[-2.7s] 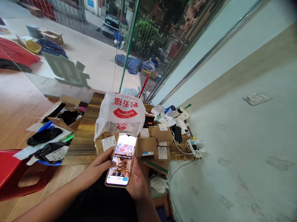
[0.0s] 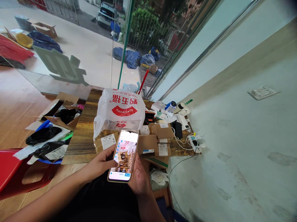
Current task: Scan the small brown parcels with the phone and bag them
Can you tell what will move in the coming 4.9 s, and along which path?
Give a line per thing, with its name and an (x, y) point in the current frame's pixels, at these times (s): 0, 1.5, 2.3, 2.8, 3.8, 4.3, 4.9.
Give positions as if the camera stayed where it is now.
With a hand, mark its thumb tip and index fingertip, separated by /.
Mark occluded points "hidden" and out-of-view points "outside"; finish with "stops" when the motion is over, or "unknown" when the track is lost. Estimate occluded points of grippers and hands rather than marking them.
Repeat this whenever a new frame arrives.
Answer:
left hand: (120, 164)/(126, 151) (121, 162)/(126, 151) (120, 160)/(125, 151) (122, 155)/(126, 148) stops
right hand: (138, 159)/(128, 145) (138, 158)/(129, 145) (138, 159)/(130, 146) (138, 160)/(129, 145) (125, 180)/(127, 147) (127, 180)/(128, 148) (138, 165)/(129, 147)

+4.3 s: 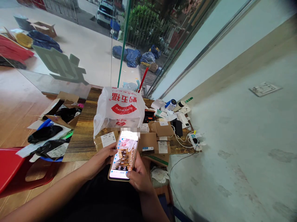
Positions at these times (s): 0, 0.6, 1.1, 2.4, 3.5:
smartphone: (124, 155) (124, 155) (123, 154) (173, 144) (173, 144)
white plastic bag with red print: (120, 109) (120, 109) (120, 109) (120, 111) (102, 102)
brown parcel with large white label: (106, 140) (106, 140) (106, 140) (106, 140) (107, 108)
left hand: (120, 150)/(126, 146) (120, 150)/(126, 145) (119, 152)/(125, 145) (104, 127)/(97, 128) (62, 68)/(60, 68)
right hand: (126, 176)/(127, 145) (137, 162)/(128, 144) (140, 157)/(127, 144) (131, 150)/(128, 141) (115, 111)/(118, 105)

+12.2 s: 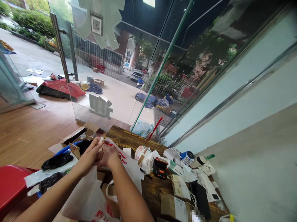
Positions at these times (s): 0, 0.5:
left hand: (106, 140)/(105, 142) (90, 152)/(93, 153)
right hand: (99, 167)/(105, 148) (101, 180)/(110, 154)

